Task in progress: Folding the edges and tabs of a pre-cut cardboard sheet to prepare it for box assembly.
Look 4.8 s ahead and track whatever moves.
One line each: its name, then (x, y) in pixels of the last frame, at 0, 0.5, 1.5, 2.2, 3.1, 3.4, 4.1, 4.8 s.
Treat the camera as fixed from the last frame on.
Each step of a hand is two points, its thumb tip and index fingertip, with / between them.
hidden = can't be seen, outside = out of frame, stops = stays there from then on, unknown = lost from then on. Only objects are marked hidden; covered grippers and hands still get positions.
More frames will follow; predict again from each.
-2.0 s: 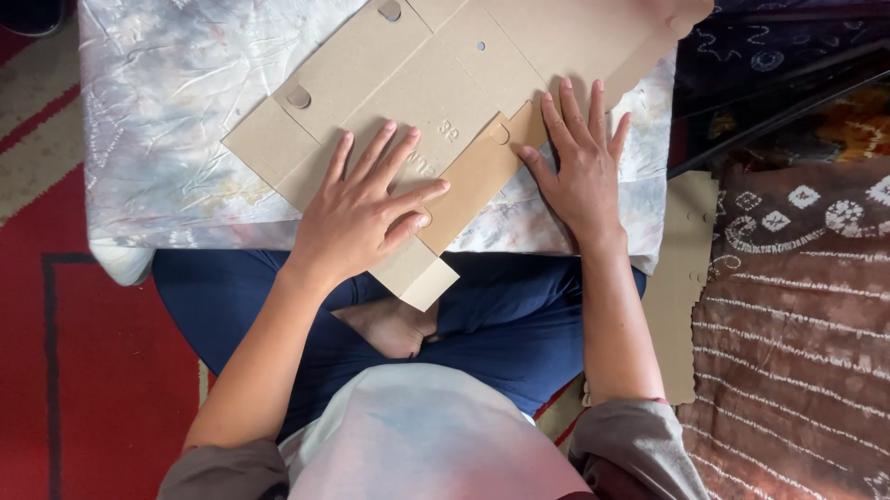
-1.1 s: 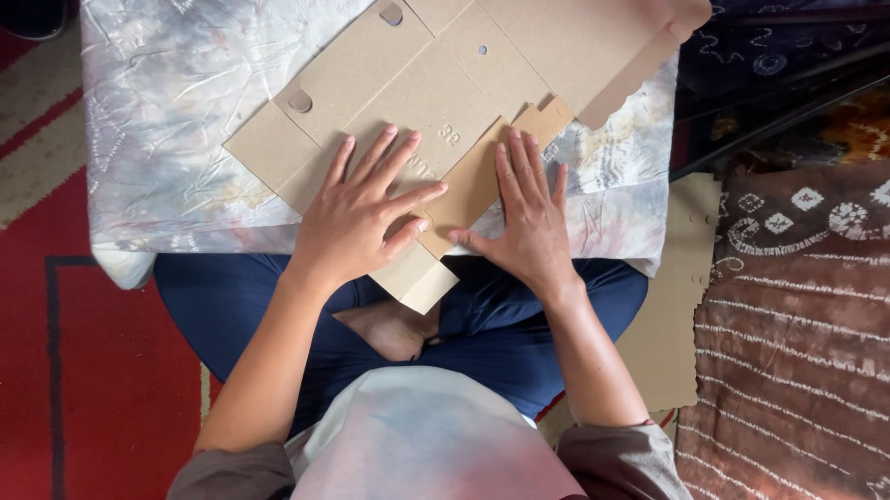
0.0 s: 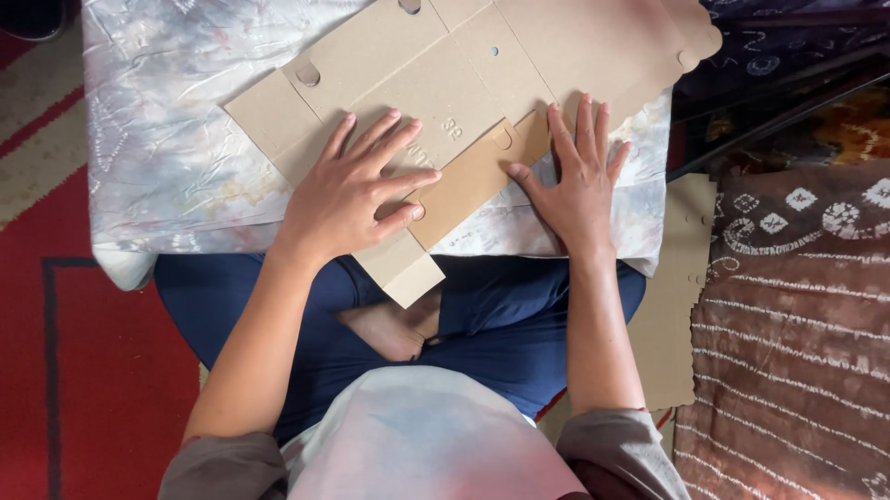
left hand: (419, 205)/(437, 177) (419, 203)/(418, 149) (422, 206)/(405, 130) stops
right hand: (507, 164)/(551, 103) (415, 245)/(477, 149) (517, 162)/(577, 90) (491, 172)/(551, 96) (419, 245)/(473, 135) (494, 183)/(559, 100) (510, 168)/(571, 97) (444, 216)/(517, 124)

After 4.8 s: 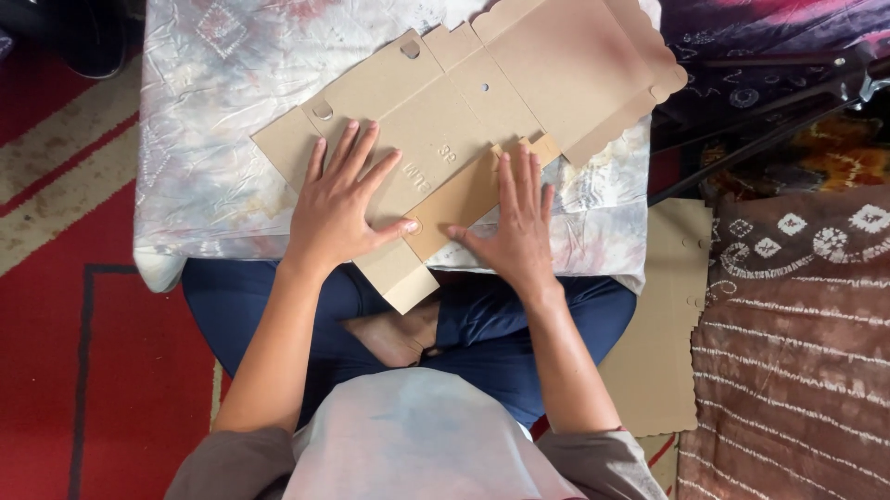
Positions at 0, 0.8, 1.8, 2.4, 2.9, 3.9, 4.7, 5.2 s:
right hand: (436, 231)/(502, 150) (464, 249)/(471, 201) (516, 206)/(526, 162) (426, 296)/(419, 245) (443, 282)/(437, 230) (451, 278)/(453, 222) (512, 208)/(519, 165) (502, 219)/(515, 170)

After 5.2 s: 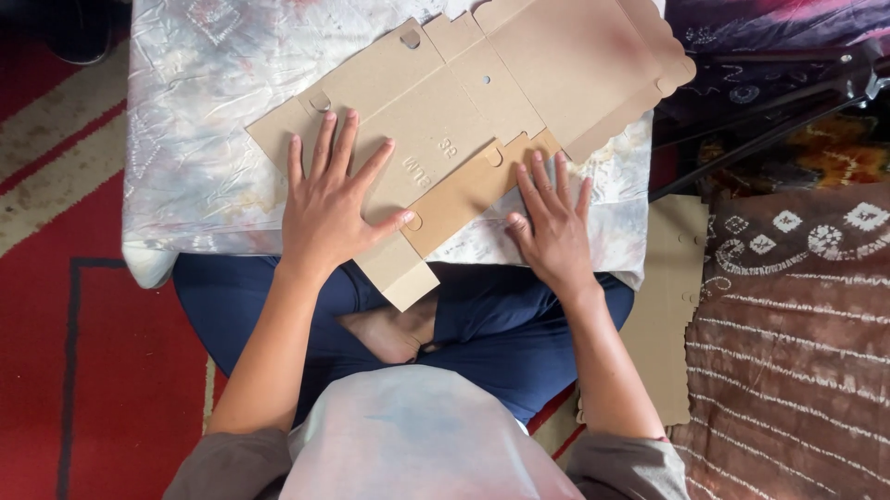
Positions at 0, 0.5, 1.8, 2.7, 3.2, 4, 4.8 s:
left hand: (413, 218)/(390, 148) (412, 214)/(391, 146) (414, 216)/(391, 146) (413, 218)/(392, 147) (413, 218)/(392, 146) (412, 218)/(391, 147) (368, 205)/(350, 152)
right hand: (504, 216)/(517, 165) (417, 310)/(413, 252) (433, 296)/(441, 231) (527, 191)/(541, 148) (454, 261)/(473, 203) (516, 199)/(527, 156) (445, 257)/(456, 203)

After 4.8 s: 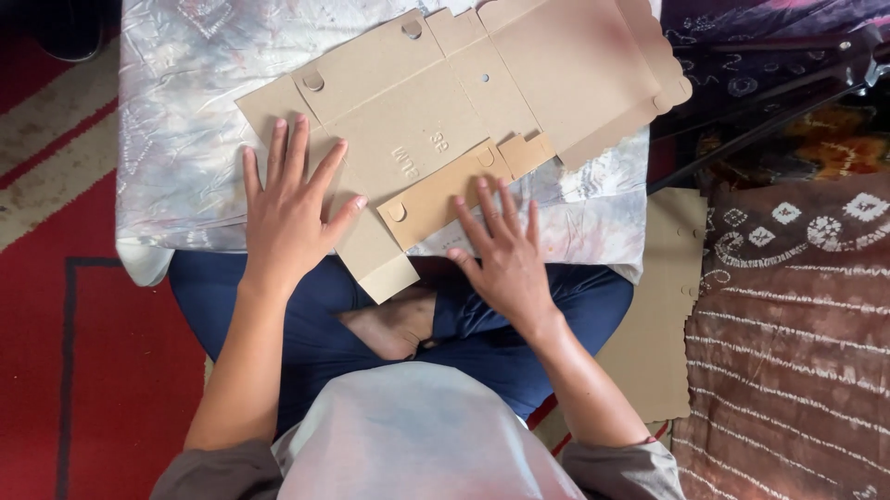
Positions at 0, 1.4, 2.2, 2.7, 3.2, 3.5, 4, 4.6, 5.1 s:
left hand: (363, 200)/(344, 146) (550, 471)/(569, 451) (405, 261)/(425, 220) (410, 234)/(436, 211) (402, 226)/(377, 146) (403, 221)/(380, 138) stops
right hand: (441, 252)/(452, 198) (494, 198)/(526, 150) (565, 176)/(580, 130) (434, 249)/(442, 200) (481, 205)/(495, 170) (512, 190)/(525, 154) (408, 296)/(407, 248) (503, 227)/(508, 189) (429, 284)/(432, 231)

